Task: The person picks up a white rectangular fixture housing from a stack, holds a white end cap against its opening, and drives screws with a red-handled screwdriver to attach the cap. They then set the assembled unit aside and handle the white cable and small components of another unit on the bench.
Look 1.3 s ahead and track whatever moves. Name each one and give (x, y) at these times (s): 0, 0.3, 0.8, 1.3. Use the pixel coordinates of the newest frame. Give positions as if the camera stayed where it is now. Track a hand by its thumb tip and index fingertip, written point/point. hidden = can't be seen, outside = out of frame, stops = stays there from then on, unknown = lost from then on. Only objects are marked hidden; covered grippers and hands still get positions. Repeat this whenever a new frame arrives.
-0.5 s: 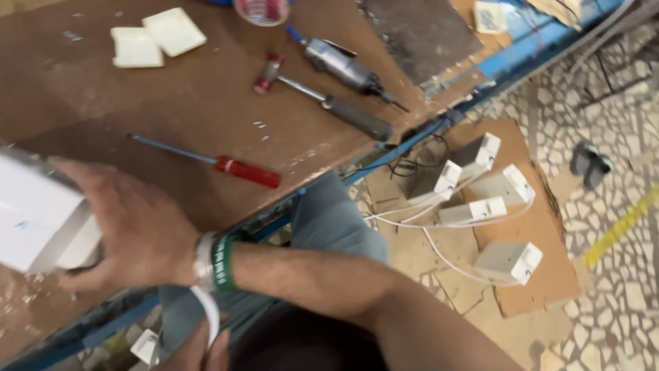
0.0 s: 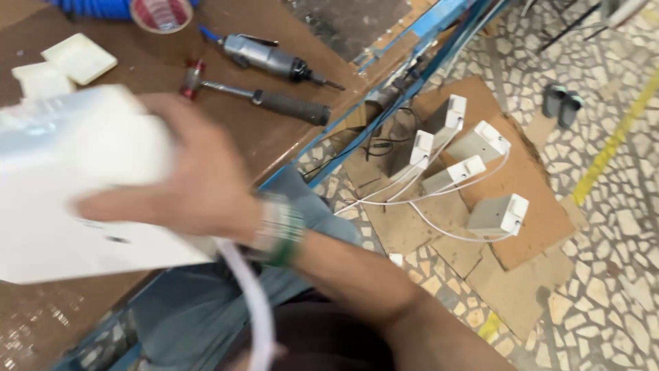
white fixture housing with cable: (88, 185) (426, 192) (410, 205) (404, 225)
right hand: (95, 213)/(142, 113) (474, 225)/(525, 154) (421, 201)/(441, 199) (421, 244)/(414, 239)

